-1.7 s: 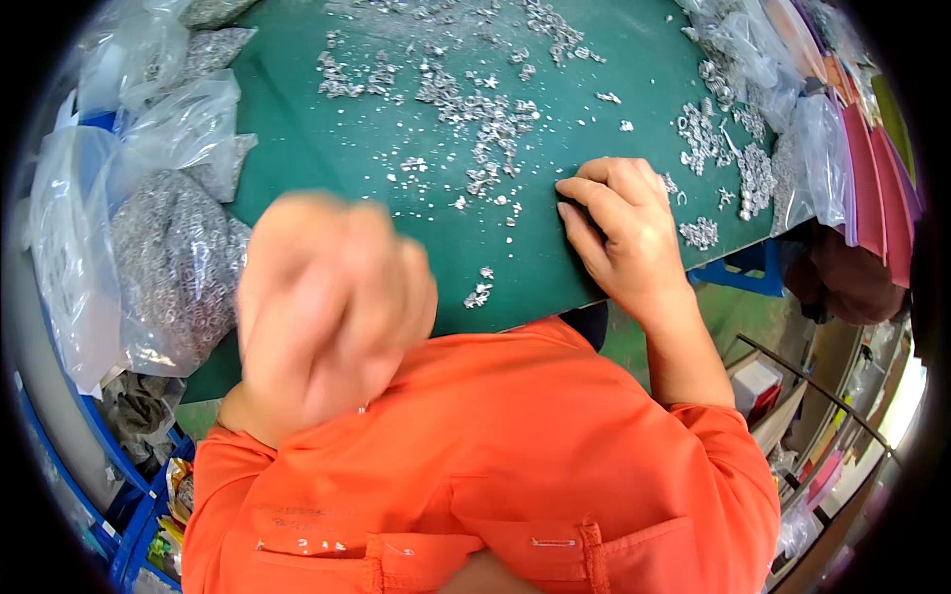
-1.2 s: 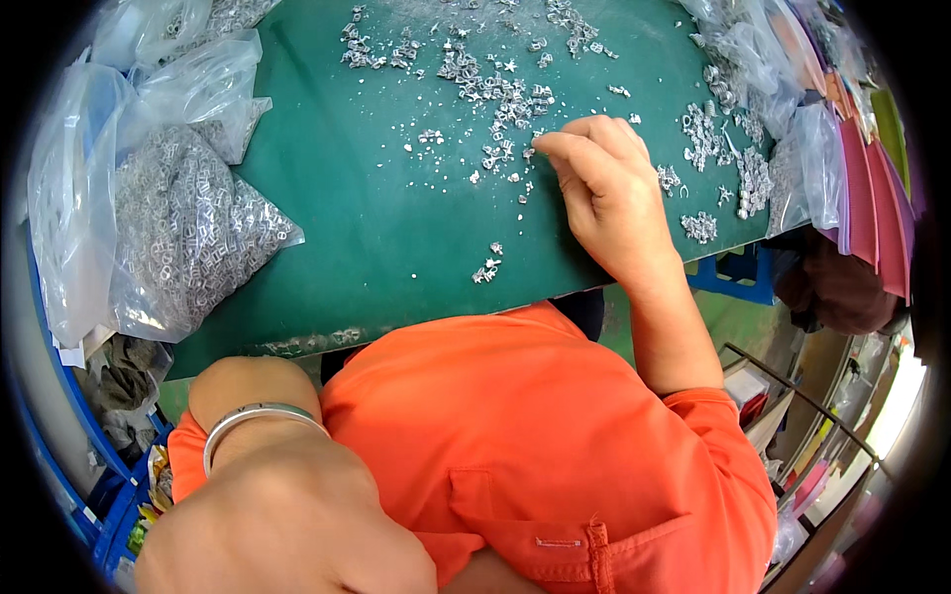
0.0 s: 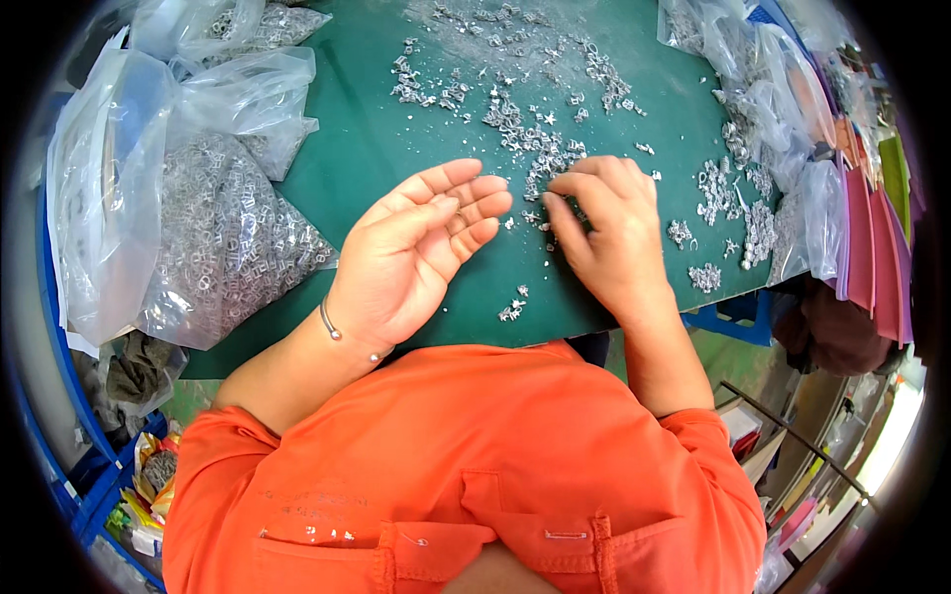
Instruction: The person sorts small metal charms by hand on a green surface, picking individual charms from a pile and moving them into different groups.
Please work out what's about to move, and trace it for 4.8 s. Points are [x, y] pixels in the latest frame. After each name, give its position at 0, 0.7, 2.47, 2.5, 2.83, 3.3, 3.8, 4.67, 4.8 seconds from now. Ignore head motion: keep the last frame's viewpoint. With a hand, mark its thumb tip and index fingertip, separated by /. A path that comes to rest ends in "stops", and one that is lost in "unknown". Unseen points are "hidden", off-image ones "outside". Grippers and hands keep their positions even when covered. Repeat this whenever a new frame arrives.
left hand: [443, 189]/[471, 163] [413, 187]/[449, 163] [384, 188]/[427, 157] [385, 189]/[429, 158] [385, 188]/[430, 158] [396, 188]/[435, 160] [395, 187]/[436, 159] [405, 183]/[448, 161] [401, 181]/[442, 159]
right hand: [559, 199]/[565, 192] [570, 216]/[589, 185] [739, 267]/[743, 262] [737, 274]/[740, 269] [720, 278]/[719, 267] [619, 228]/[619, 218] [663, 255]/[673, 253] [629, 238]/[628, 227] [584, 227]/[582, 215]

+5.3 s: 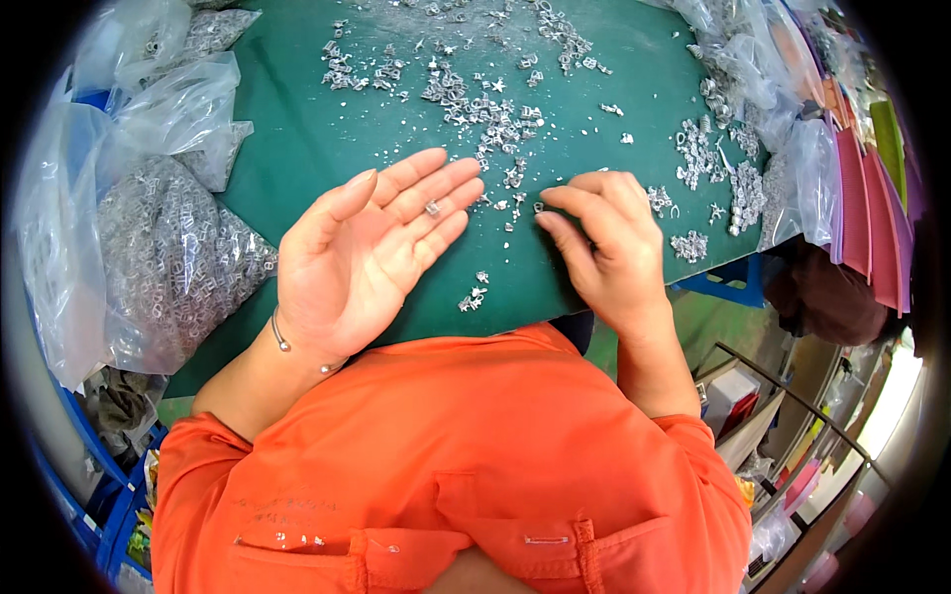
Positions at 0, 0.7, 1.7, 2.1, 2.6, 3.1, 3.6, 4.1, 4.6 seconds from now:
small silver letter charm: [432, 209] [491, 205] [429, 193] [437, 210] [440, 222] [443, 234] [443, 238] [442, 239] [422, 231]
left hand: [359, 164]/[441, 152] [356, 160]/[475, 179] [337, 156]/[427, 143] [376, 175]/[449, 165] [436, 221]/[479, 199] [430, 214]/[467, 199] [431, 213]/[467, 202] [428, 214]/[463, 197] [407, 206]/[435, 182]
right hand: [559, 213]/[560, 199] [497, 219]/[500, 207] [447, 193]/[438, 173] [466, 202]/[452, 186] [483, 109]/[442, 91] [413, 84]/[390, 73] [387, 77]/[363, 73] [368, 37]/[345, 17] [396, 22]/[374, 26]

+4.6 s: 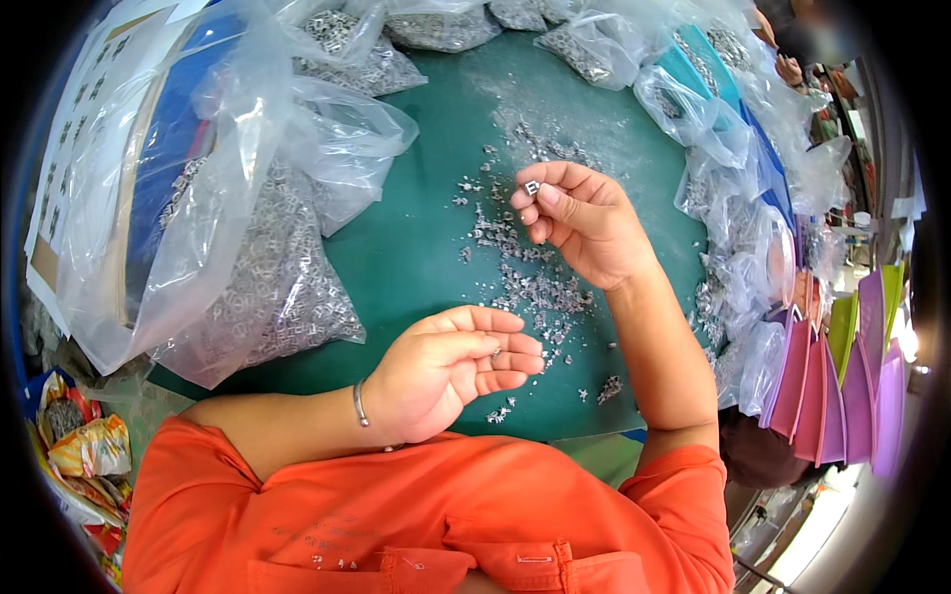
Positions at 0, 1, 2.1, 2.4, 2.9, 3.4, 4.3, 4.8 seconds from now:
small silver letter charm: [495, 356] [471, 348] stops
square silver letter charm: [532, 187] [521, 170] [486, 339] [486, 340] [486, 343] stops
rounded silver letter charm: hidden hidden [557, 227] [562, 258] hidden hidden hidden hidden
left hand: [491, 334]/[517, 324] [480, 318]/[516, 307] [478, 318]/[515, 307] [485, 321]/[515, 308] [497, 339]/[504, 347] [481, 318]/[502, 334] stops
right hand: [545, 187]/[523, 174] [526, 172]/[521, 167] [561, 235]/[559, 210] [568, 269]/[596, 227] [521, 353]/[522, 334] [762, 109]/[750, 99] [585, 206]/[586, 194] [607, 214]/[596, 200]

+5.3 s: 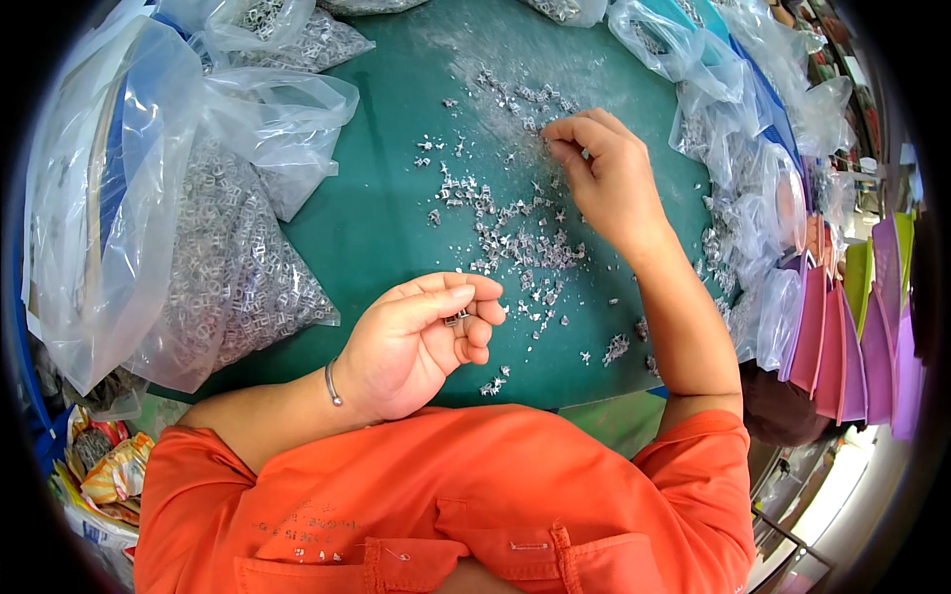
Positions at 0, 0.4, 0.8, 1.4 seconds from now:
right hand: [560, 149]/[553, 137] [595, 148]/[587, 136] [569, 152]/[568, 138] [593, 168]/[579, 153]

